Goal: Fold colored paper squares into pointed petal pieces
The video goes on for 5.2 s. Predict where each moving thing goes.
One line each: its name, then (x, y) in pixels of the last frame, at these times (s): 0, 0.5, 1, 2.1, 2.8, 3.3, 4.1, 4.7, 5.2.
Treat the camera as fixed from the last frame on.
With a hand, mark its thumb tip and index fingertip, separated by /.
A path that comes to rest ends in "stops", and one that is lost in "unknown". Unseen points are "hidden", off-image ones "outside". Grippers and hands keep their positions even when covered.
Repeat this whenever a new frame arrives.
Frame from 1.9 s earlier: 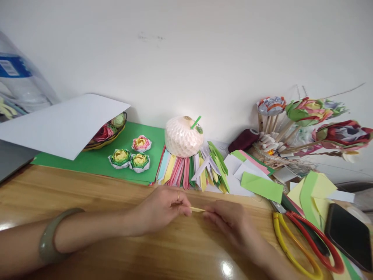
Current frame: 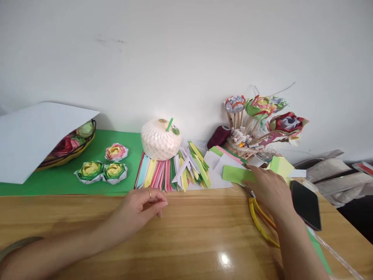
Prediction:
light green paper piece: (239, 176) (239, 172) (240, 165) (176, 211) (173, 211) (172, 211) (176, 208) (175, 210) (173, 211)
left hand: (164, 202)/(165, 209) (166, 208)/(169, 214) (167, 211)/(171, 213) (161, 211)/(166, 218) (152, 210)/(154, 217) (152, 207)/(154, 216) (167, 218)/(172, 213) (165, 225)/(173, 214) (161, 235)/(168, 224)
right hand: (248, 178)/(246, 170) (255, 174)/(246, 170) (257, 174)/(249, 168) (192, 213)/(192, 218) (187, 203)/(191, 206) (186, 202)/(193, 209) (186, 218)/(176, 211) (206, 217)/(191, 202) (198, 224)/(181, 210)

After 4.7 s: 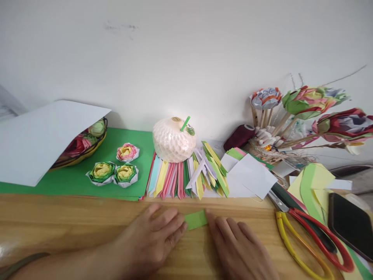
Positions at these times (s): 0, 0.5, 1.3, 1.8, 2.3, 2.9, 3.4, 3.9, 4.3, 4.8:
light green paper piece: (189, 222) (187, 222) (188, 222) (186, 222) (189, 225) (191, 229) (187, 250) (199, 227) (198, 226) (196, 224)
left hand: (178, 239)/(187, 225) (173, 249)/(181, 236) (164, 259)/(165, 242) (163, 248)/(165, 233) (166, 234)/(165, 232) (178, 232)/(185, 223) (183, 234)/(181, 233) (182, 245)/(180, 244) (180, 259)/(181, 252) (179, 264)/(171, 267)
right hand: (227, 235)/(207, 214) (217, 244)/(196, 222) (201, 250)/(185, 232) (240, 241)/(208, 222) (208, 231)/(199, 223) (205, 232)/(205, 241) (204, 259)/(188, 260) (206, 239)/(209, 253) (198, 254)/(197, 257) (201, 241)/(202, 256)

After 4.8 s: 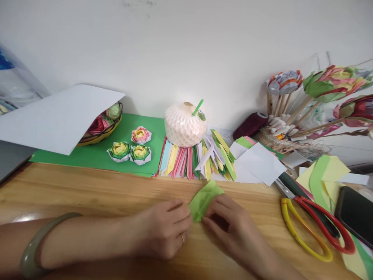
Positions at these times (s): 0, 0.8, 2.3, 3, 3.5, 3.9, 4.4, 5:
light green paper piece: (205, 201) (205, 200) (214, 239) (212, 243) (213, 243) (212, 244) (212, 243) (207, 206)
left hand: (189, 229)/(182, 233) (193, 228)/(190, 226) (189, 228)/(197, 218) (189, 221)/(196, 214) (190, 220)/(196, 215) (190, 219)/(196, 214) (189, 216)/(198, 213) (193, 226)/(192, 223)
right hand: (208, 215)/(210, 226) (209, 216)/(208, 219) (210, 207)/(206, 209) (210, 218)/(201, 215) (211, 220)/(201, 216) (210, 222)/(200, 214) (235, 248)/(228, 260) (211, 223)/(207, 228)

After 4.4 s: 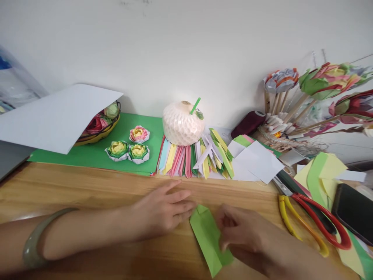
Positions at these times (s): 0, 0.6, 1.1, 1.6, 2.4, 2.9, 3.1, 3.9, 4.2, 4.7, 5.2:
light green paper piece: (210, 240) (205, 203) (204, 201) (203, 201) (206, 201) (208, 210) (206, 209) (203, 235) (207, 232) stops
left hand: (187, 214)/(196, 210) (190, 222)/(190, 221) (191, 221)/(192, 221) (191, 223)/(191, 222) (190, 224)/(192, 220) (187, 208)/(190, 204) (185, 207)/(193, 204) (188, 218)/(195, 212) (186, 219)/(194, 212) (189, 218)/(193, 213) (186, 218)/(196, 211)
right hand: (232, 243)/(225, 256) (208, 220)/(205, 225) (208, 213)/(210, 224) (210, 214)/(208, 218) (219, 229)/(212, 236) (220, 216)/(207, 205) (210, 212)/(201, 201) (207, 205)/(203, 195) (207, 205)/(206, 209) (210, 211)/(201, 210) (209, 217)/(202, 214)

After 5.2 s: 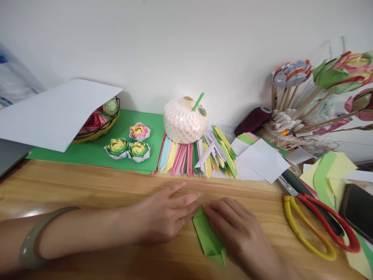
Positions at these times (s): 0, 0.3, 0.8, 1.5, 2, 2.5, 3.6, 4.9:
light green paper piece: (209, 234) (209, 236) (210, 233) (211, 233) (212, 233) (204, 196) stops
left hand: (188, 219)/(198, 211) (189, 220)/(198, 212) (190, 222)/(201, 216) (190, 220)/(201, 215) (190, 221)/(200, 216) (188, 207)/(191, 204) (191, 197)/(190, 205) (191, 194)/(191, 202)
right hand: (212, 219)/(204, 215) (214, 215)/(204, 215) (214, 214)/(204, 213) (210, 216)/(201, 207) (224, 221)/(216, 223) (225, 214)/(217, 212) (221, 207)/(215, 209) (222, 201)/(221, 210)

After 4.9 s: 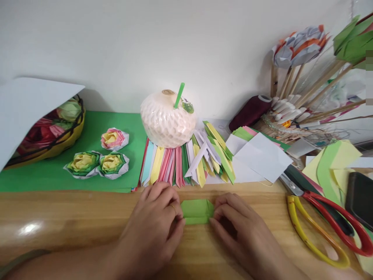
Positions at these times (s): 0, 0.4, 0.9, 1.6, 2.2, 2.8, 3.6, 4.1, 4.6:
light green paper piece: (196, 211) (196, 211) (196, 211) (195, 214) (198, 215) (198, 219) (184, 214) (184, 211) (193, 215)
left hand: (181, 212)/(181, 222) (178, 214)/(179, 222) (177, 215)/(179, 223) (194, 220)/(195, 219) (183, 236)/(191, 225) (174, 250)/(183, 229) (177, 243)/(179, 235) (179, 235)/(177, 233) (175, 242)/(179, 236)
right hand: (218, 215)/(218, 227) (217, 213)/(217, 224) (217, 212)/(217, 223) (216, 221)/(209, 225) (230, 248)/(210, 227) (243, 253)/(218, 233) (193, 216)/(194, 226) (193, 217)/(194, 225) (210, 223)/(198, 216)

